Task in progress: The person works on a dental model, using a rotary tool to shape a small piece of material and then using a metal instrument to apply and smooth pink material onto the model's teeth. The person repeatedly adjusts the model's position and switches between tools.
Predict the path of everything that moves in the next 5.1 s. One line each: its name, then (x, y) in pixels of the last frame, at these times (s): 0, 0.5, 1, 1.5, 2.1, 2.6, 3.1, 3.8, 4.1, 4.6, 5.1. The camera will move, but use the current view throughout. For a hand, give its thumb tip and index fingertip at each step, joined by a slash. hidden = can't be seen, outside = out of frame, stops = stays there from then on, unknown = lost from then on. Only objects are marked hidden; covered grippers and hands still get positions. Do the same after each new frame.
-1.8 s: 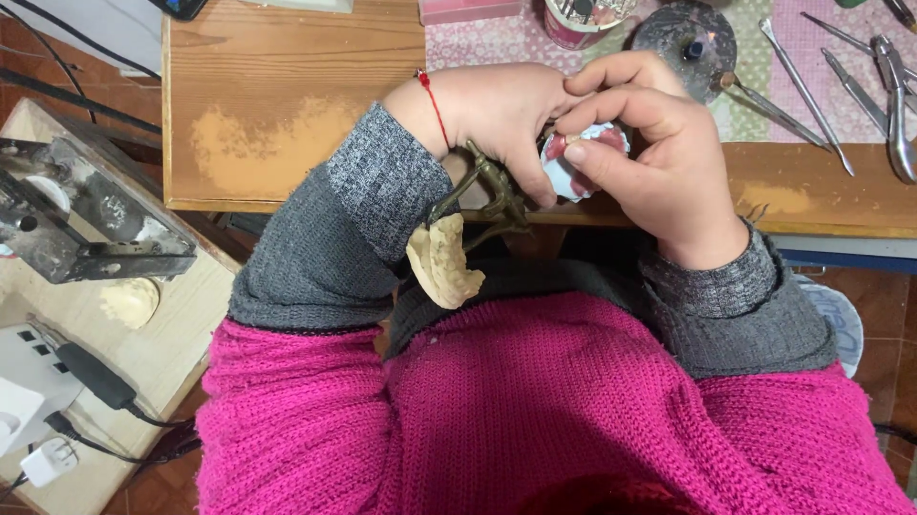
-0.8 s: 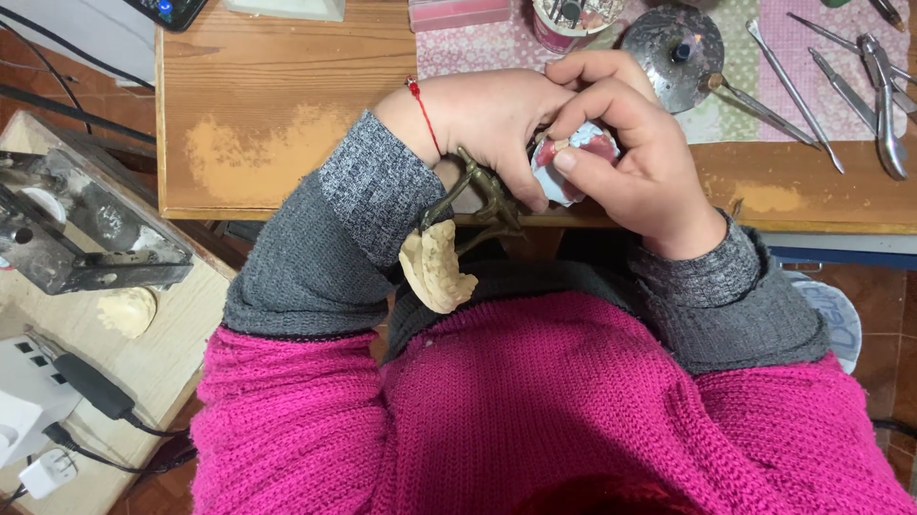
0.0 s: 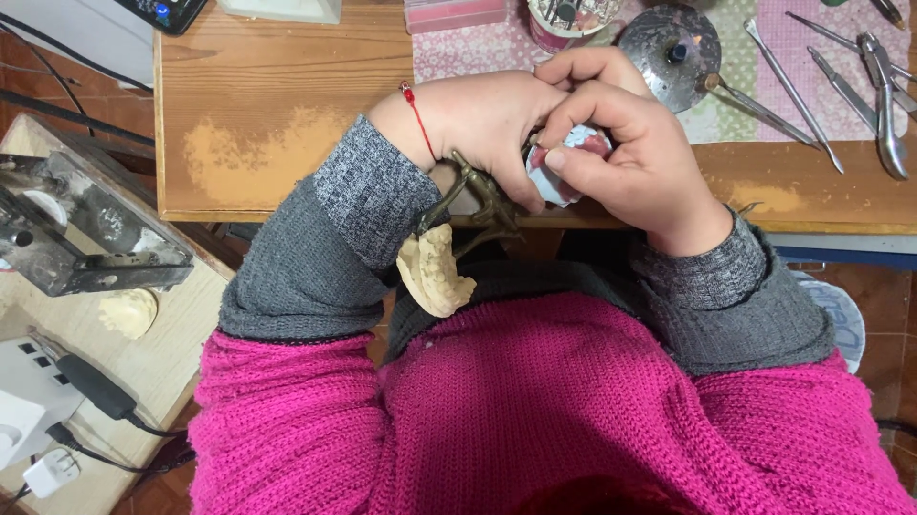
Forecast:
brass articulator with dental models: (494, 206) (494, 206) (495, 207) (494, 207) (491, 201) (484, 199) (550, 151) (593, 204) (599, 192) stops
left hand: (532, 207)/(594, 153) (533, 208)/(588, 161) (533, 207)/(591, 157) (535, 204)/(584, 160) (532, 211)/(587, 162) (523, 205)/(585, 153) (579, 105)/outside (577, 139)/(695, 158) (536, 161)/(618, 118) (566, 196)/(600, 153) (564, 202)/(597, 159)
right hand: (554, 162)/(557, 150) (551, 165)/(553, 148) (551, 164)/(555, 152) (549, 165)/(552, 150) (545, 166)/(556, 153) (556, 179)/(578, 77) (528, 206)/(689, 121) (558, 265)/(604, 105) (566, 263)/(623, 103) (562, 258)/(623, 110) (558, 258)/(624, 110)

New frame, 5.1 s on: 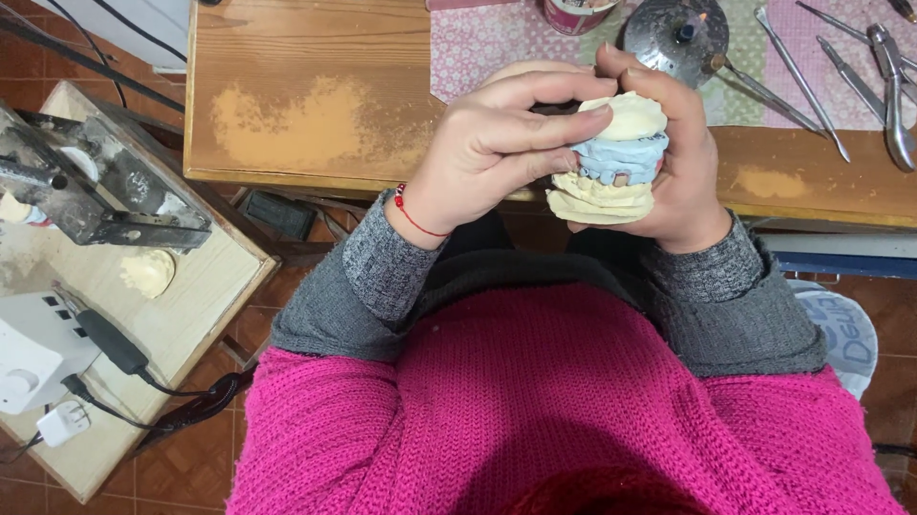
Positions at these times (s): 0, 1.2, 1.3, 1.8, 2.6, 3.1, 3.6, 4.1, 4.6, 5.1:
brass articulator with dental models: (610, 160) (608, 157) (608, 157) (606, 157) (610, 158) (611, 158) (619, 157) (623, 142) (565, 113) (567, 147)
left hand: (570, 167)/(602, 122) (560, 159)/(600, 118) (558, 157)/(598, 117) (559, 157)/(599, 118) (574, 166)/(606, 119) (574, 164)/(607, 117) (526, 144)/(605, 110) (573, 129)/(645, 54) (533, 88)/outside (517, 171)/(472, 53)
right hand: (564, 229)/(630, 77) (564, 226)/(631, 86) (562, 225)/(630, 85) (561, 226)/(627, 85) (564, 227)/(633, 86) (563, 229)/(632, 85) (597, 241)/(632, 76) (646, 209)/(623, 26) (596, 235)/(654, 79) (652, 221)/(722, 103)

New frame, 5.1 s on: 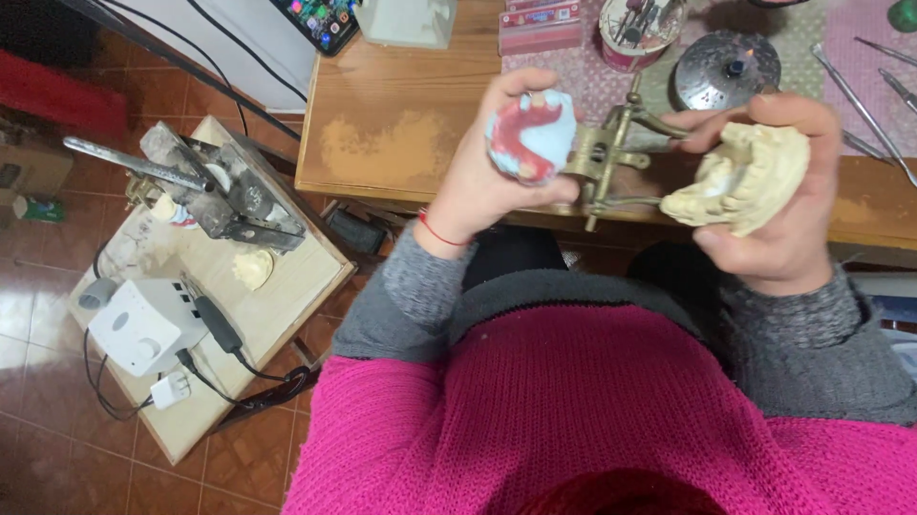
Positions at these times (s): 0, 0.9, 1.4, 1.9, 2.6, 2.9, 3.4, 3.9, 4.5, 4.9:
brass articulator with dental models: (613, 154) (525, 129) outside outside outside outside outside stops
metal wax spatula: (860, 146) (843, 107) (879, 68) (850, 65) (797, 76) hidden hidden hidden hidden hidden
round metal alcohol burner: (726, 74) (726, 74) (726, 74) (782, 7) outside outside outside outside outside outside
left hand: (566, 176)/(529, 77) (519, 126)/(572, 155) outside outside outside outside outside outside outside outside
right hand: (698, 224)/(766, 111) (842, 132)/(867, 131) (845, 108)/(881, 57) (781, 60)/(892, 18) (814, 114)/(808, 116) (734, 59)/(784, 10) (739, 47)/(777, 20) (713, 62)/(768, 17) (726, 43)/(766, 31) (734, 45)/(771, 31)

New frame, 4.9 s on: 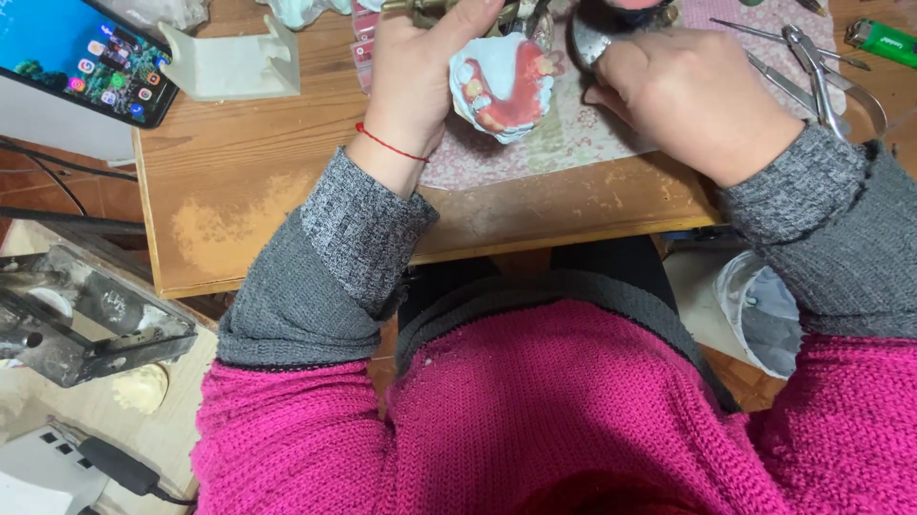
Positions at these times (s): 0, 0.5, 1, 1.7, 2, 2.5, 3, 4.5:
brass articulator with dental models: (493, 54) (480, 44) (480, 36) (477, 18) (482, 16) (486, 12) (513, 47) (516, 69)
metal wax spatula: hidden (687, 109) (687, 109) (692, 101) (695, 98) (722, 87) (752, 76) (717, 75)
round metal alcohol burner: (602, 34) (617, 45) (617, 45) (603, 55) (594, 72) stops
left hand: (483, 5)/outside (484, 7)/outside (489, 13)/outside (490, 0)/outside (499, 1)/outside (507, 9)/outside (533, 47)/(526, 16) (534, 71)/(539, 47)

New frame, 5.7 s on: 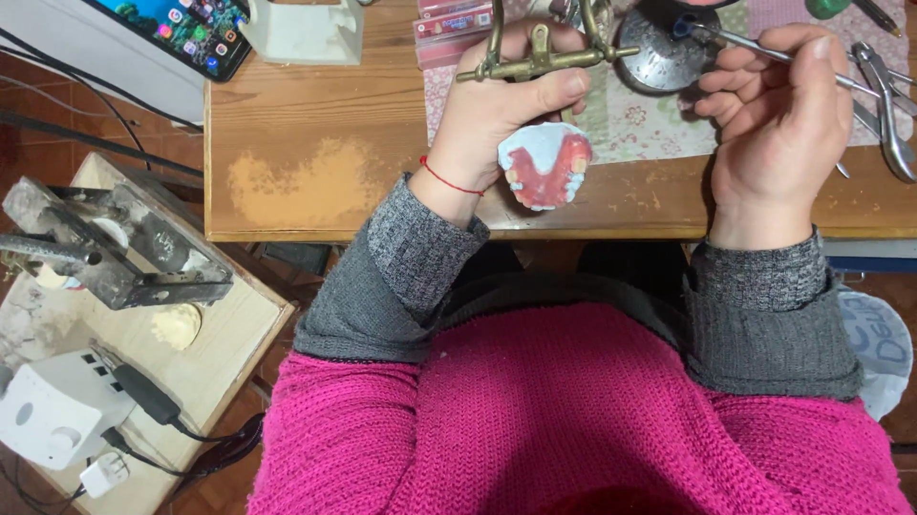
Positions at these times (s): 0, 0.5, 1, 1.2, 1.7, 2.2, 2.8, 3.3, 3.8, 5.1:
brass articulator with dental models: (542, 72) (542, 68) (529, 77) (522, 82) (514, 91) (518, 99) (518, 100) (517, 100) (515, 97) (511, 95)
metal wax spatula: (795, 61) (808, 63) (818, 64) (819, 64) (813, 63) (699, 156) (684, 167) (680, 168) (688, 163) (677, 157)
left hand: (577, 84)/(575, 41) (580, 73)/(580, 46) (562, 71)/(563, 55) (550, 76)/(550, 63) (542, 86)/(547, 68) (554, 100)/(550, 78) (555, 108)/(549, 81) (555, 106)/(546, 82) (555, 105)/(545, 78) (543, 97)/(541, 78)
right hand: (826, 54)/(768, 63) (843, 51)/(782, 55) (827, 50)/(782, 57) (825, 49)/(774, 54) (827, 62)/(761, 60) (729, 149)/(679, 160) (696, 161)/(654, 175) (688, 161)/(654, 175) (697, 156)/(658, 174) (694, 137)/(650, 161)

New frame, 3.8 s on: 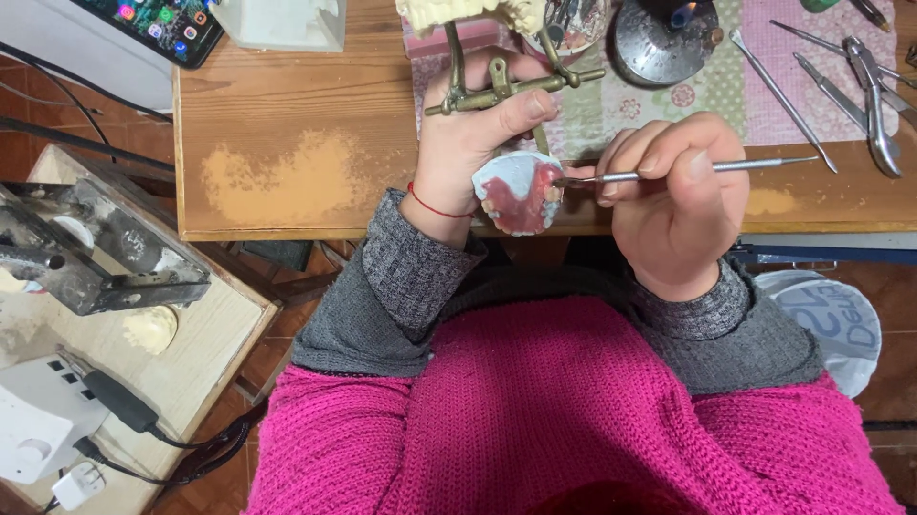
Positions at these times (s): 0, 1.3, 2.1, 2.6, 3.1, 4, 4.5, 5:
brass articulator with dental models: (506, 94) (501, 92) (496, 92) (488, 91) (472, 82) (494, 99) stops
metal wax spatula: (688, 169) (675, 161) (680, 171) (667, 168) (828, 55) (846, 22) (840, 11) (855, 17)
left hand: (548, 104)/(537, 75) (536, 95)/(532, 74) (530, 85)/(529, 69) (523, 82)/(523, 65) (504, 77)/(507, 62) (490, 94)/(526, 91) (503, 97)/(527, 85) (502, 99)/(524, 85)
right hand: (698, 163)/(655, 178) (694, 142)/(648, 165) (701, 156)/(655, 172) (686, 151)/(648, 167) (883, 64)/(801, 69) outside/(801, 2) outside/(788, 1) outside/(789, 1)

